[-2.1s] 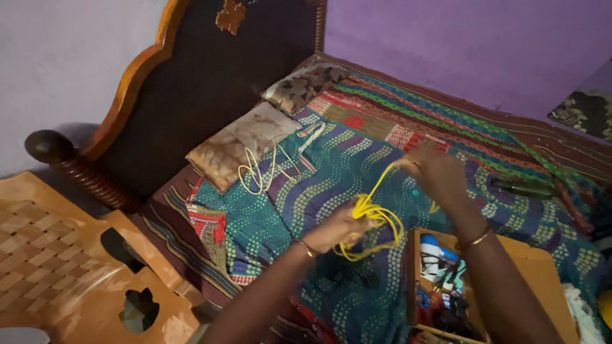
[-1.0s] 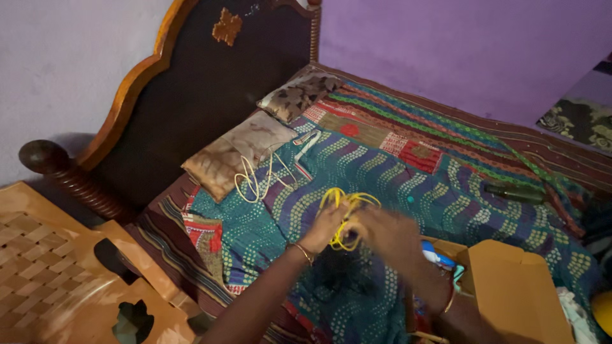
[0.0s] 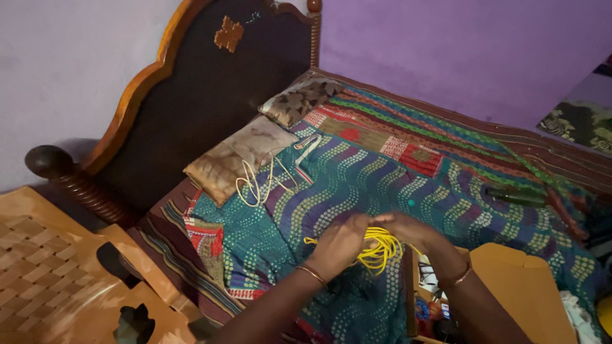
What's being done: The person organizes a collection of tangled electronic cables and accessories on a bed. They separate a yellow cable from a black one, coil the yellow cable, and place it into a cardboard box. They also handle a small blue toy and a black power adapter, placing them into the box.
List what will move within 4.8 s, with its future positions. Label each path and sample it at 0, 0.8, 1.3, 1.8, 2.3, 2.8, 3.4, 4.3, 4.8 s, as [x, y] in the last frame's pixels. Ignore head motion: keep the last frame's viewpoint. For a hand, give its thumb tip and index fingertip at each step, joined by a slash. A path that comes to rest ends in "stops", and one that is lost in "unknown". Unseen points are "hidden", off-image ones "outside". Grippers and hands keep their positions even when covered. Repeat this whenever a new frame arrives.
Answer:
yellow cable: [375, 248] [357, 241] [350, 242] [368, 250] [371, 250] [350, 234] [366, 242] [372, 250] [342, 259]
left hand: [375, 243]/[366, 223] [362, 215]/[356, 224] [361, 216]/[352, 222] [372, 240]/[366, 232] [367, 240]/[361, 216] [349, 219]/[338, 212] [363, 234]/[359, 221] [369, 245]/[370, 221] [352, 224]/[340, 228]
right hand: [374, 227]/[365, 230] [359, 237]/[366, 222] [360, 235]/[360, 230] [387, 233]/[390, 241] [375, 231]/[367, 230] [381, 233]/[372, 224] [381, 229]/[385, 230] [371, 231]/[363, 233] [355, 246]/[362, 229]

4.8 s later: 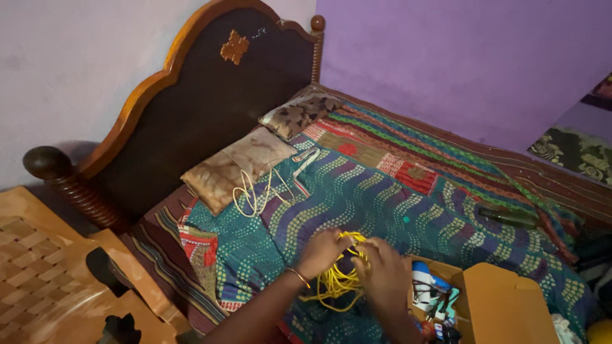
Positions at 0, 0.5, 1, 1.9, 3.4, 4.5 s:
yellow cable: [340, 273] [340, 274] [325, 271] [364, 281] [416, 335] [418, 335]
left hand: [351, 238]/[339, 242] [353, 235]/[345, 243] [340, 248]/[347, 247] [363, 298]/[358, 279] [402, 340]/[409, 318] [327, 326]/[329, 315]
right hand: [354, 260]/[361, 244] [353, 247]/[357, 229] [350, 256]/[356, 251] [382, 287]/[383, 285] [412, 342]/[435, 343] [352, 335]/[368, 327]

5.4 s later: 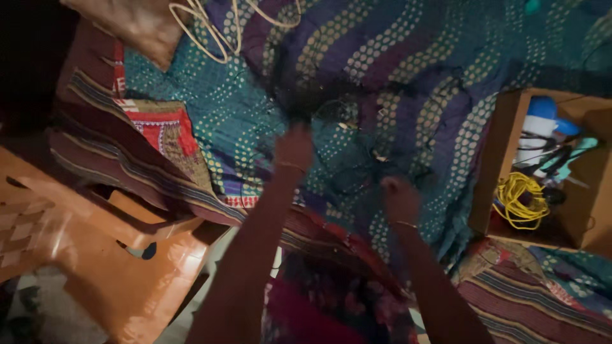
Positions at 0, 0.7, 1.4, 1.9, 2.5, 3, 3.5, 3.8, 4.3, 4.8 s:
black cable: [356, 148] [517, 138] outside outside [607, 156] outside outside outside [582, 129] [542, 63]
left hand: [305, 144]/[304, 138] [454, 107]/[453, 91] outside [583, 158]/outside [599, 120]/[566, 93] [553, 165]/[538, 164] outside outside [525, 89]/[510, 100] unknown
right hand: [386, 184]/[386, 183] outside outside unknown

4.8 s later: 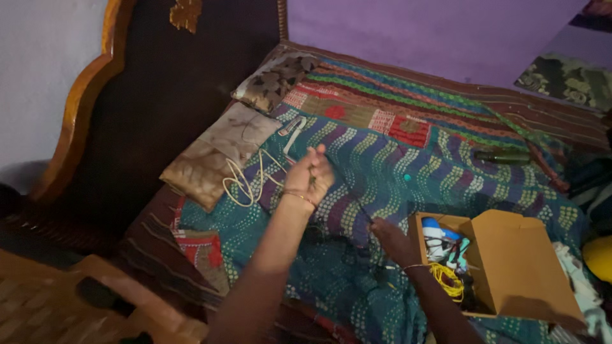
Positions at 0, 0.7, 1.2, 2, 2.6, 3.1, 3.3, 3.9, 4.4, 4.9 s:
black cable: [346, 194] [359, 226] [370, 230] [336, 233] [372, 232] [316, 189] [331, 222] [368, 223] [316, 213] [350, 242]
left hand: [310, 148]/[318, 149] [350, 205]/[354, 210] [364, 224]/[368, 233] [313, 174]/[315, 178] [369, 224]/[370, 240] [271, 142]/[279, 151] [310, 165]/[313, 176] [366, 219]/[363, 226] [299, 169]/[305, 177] [353, 206]/[359, 241]
right hand: [375, 226]/[371, 226] [368, 219]/[364, 211] [412, 177]/[410, 179] [361, 252]/[359, 258] [418, 158]/[414, 161] [391, 250]/[384, 246] [364, 265]/[360, 263] [381, 199]/[380, 200] [359, 270]/[353, 260] [356, 238]/[354, 237]

